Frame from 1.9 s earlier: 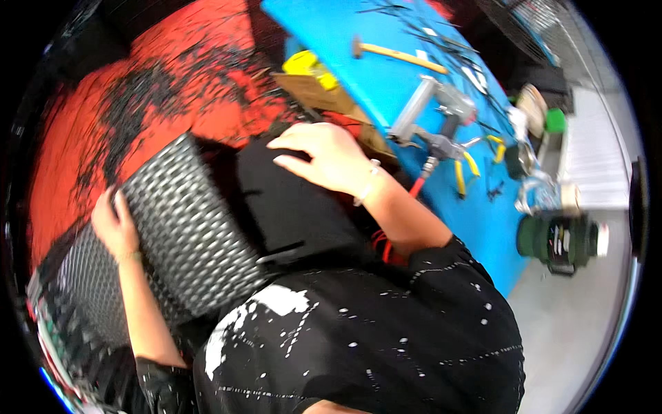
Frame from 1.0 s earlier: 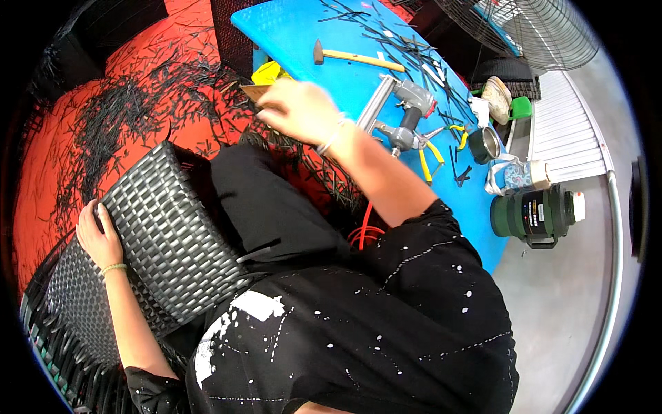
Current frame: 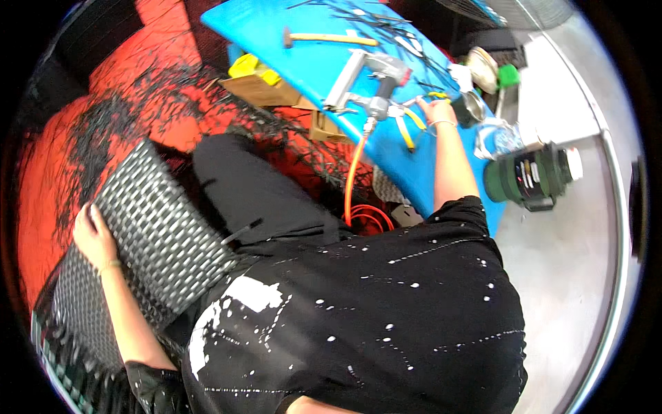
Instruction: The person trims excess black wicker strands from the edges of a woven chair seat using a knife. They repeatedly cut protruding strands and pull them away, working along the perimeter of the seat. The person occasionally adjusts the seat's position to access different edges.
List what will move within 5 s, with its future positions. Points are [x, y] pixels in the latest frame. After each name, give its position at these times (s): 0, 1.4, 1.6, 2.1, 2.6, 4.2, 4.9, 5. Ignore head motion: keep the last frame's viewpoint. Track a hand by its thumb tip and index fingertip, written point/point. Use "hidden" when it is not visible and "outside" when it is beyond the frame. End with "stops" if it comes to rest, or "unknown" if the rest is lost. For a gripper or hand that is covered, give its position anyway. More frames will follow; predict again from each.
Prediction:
metal knife: hidden [206, 143] [203, 157] [190, 153] [181, 158] [179, 164] [183, 162] [184, 163]
right hand: [417, 104]/[430, 113] [234, 157]/[219, 140] [228, 168]/[215, 153] [214, 160]/[200, 152] [199, 166]/[189, 159] [202, 175]/[188, 162] [210, 174]/[197, 161] [210, 173]/[198, 160]

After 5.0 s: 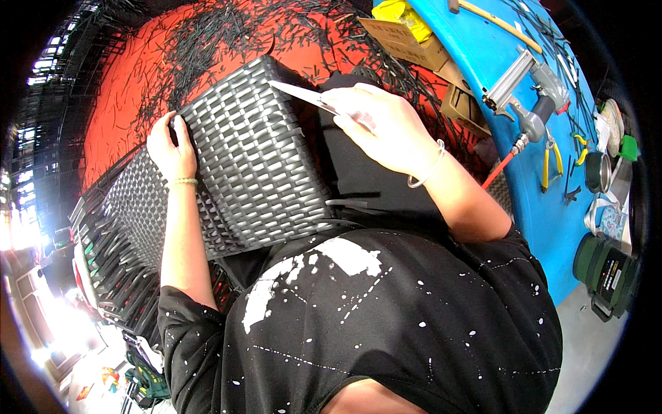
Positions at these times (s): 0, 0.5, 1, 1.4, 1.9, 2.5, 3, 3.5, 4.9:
metal knife: [312, 98] [317, 88] [314, 92] [302, 85] [292, 85] [271, 67] [275, 67] [302, 82] [292, 42]
right hand: [341, 119]/[329, 100] [341, 110]/[330, 88] [332, 114]/[324, 91] [308, 102]/[317, 97] [292, 99]/[298, 104] [277, 78]/[274, 93] [286, 78]/[283, 97] [318, 101]/[328, 99] [294, 61]/[306, 77]

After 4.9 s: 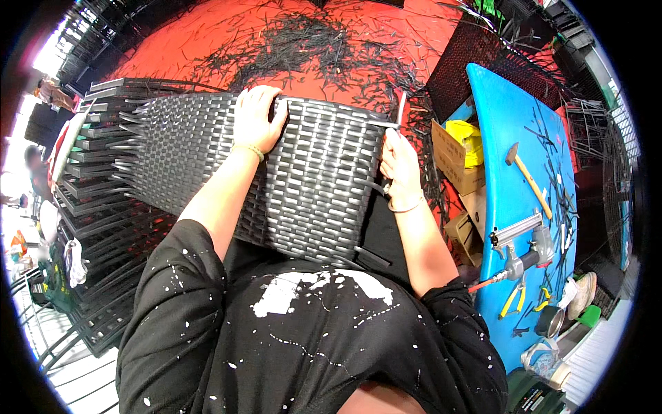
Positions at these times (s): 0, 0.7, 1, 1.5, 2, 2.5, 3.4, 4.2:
metal knife: [399, 116] [388, 114] [383, 113] [415, 108] [364, 107] [454, 121] [409, 96] hidden
left hand: [284, 105]/[278, 93] [290, 103]/[284, 90] [280, 102]/[278, 90] [268, 100]/[268, 88] [270, 99]/[270, 87] [274, 103]/[271, 91] [288, 106]/[281, 93] [284, 106]/[278, 94]
right hand: [390, 129]/[390, 146] [435, 154]/[438, 167] [370, 131]/[388, 134] [386, 116]/[390, 119] [364, 124]/[381, 128] [420, 121]/[419, 115] [399, 119]/[407, 123] [392, 125]/[400, 122]

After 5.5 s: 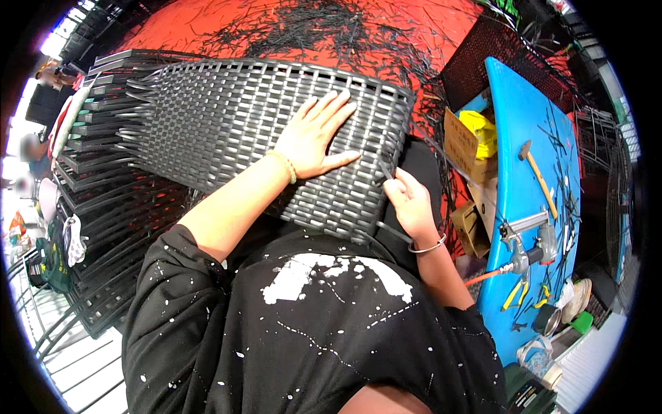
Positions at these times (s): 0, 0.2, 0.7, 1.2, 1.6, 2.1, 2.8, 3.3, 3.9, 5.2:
black woven wicker chair seat: [279, 140] [273, 139] [281, 139] [274, 141] [256, 139] [248, 135] [257, 137] [278, 136] [276, 129] [272, 125]
metal knife: [389, 174] [379, 180] [378, 182] [380, 179] [389, 181] [393, 177] [391, 180] [415, 142] [425, 141] [423, 143]
left hand: [353, 154]/[351, 103] [356, 149]/[349, 98] [324, 123]/[320, 82] [258, 104]/[235, 78] [246, 95]/[219, 76] [217, 83]/[189, 77] [213, 89]/[187, 78] [224, 99]/[204, 78] [228, 101]/[217, 81] [227, 96]/[216, 77]
right hand: [382, 182]/[381, 166] [370, 194]/[373, 180] [369, 192]/[378, 190] [371, 190]/[372, 184] [381, 193]/[379, 174] [384, 191]/[382, 170] [381, 190]/[385, 185] [395, 151]/[405, 148] [407, 156]/[404, 157] [412, 152]/[417, 143]

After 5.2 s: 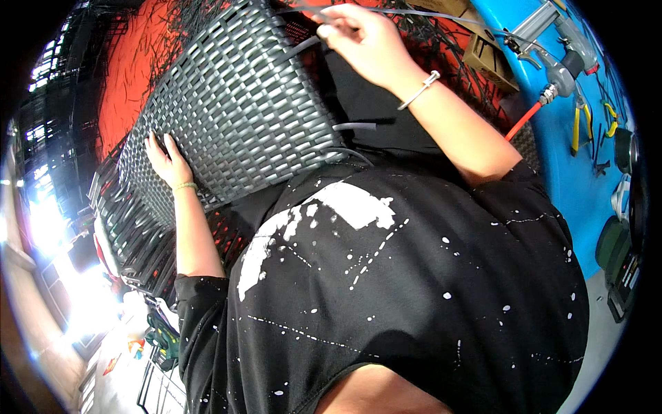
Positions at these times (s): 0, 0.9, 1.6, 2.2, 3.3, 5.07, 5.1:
black woven wicker chair seat: [222, 116] [222, 114] [220, 111] [224, 118] [230, 128] hidden hidden
metal knife: [323, 17] [337, 106] [328, 80] [330, 80] [353, 119] [362, 179] [361, 178]
right hand: [319, 35]/[319, 22] [340, 140]/[356, 122] [328, 117]/[332, 121] [334, 117]/[337, 119] [363, 137]/[364, 137] [380, 171]/[359, 160] [379, 170]/[358, 159]

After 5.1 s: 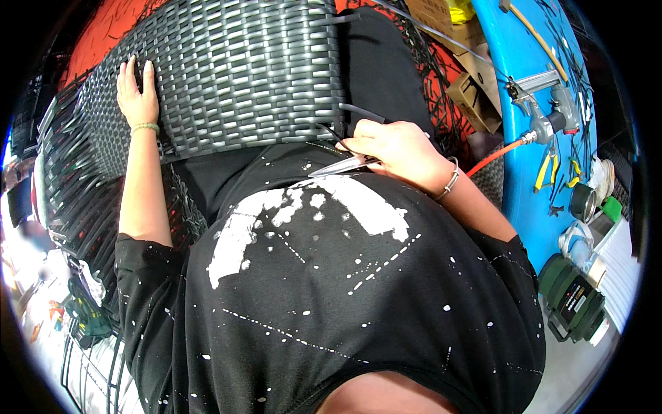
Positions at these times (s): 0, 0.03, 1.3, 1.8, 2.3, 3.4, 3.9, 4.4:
metal knife: [344, 166] [344, 164] [569, 316] [577, 298] [581, 296] [561, 309] [566, 296] outside

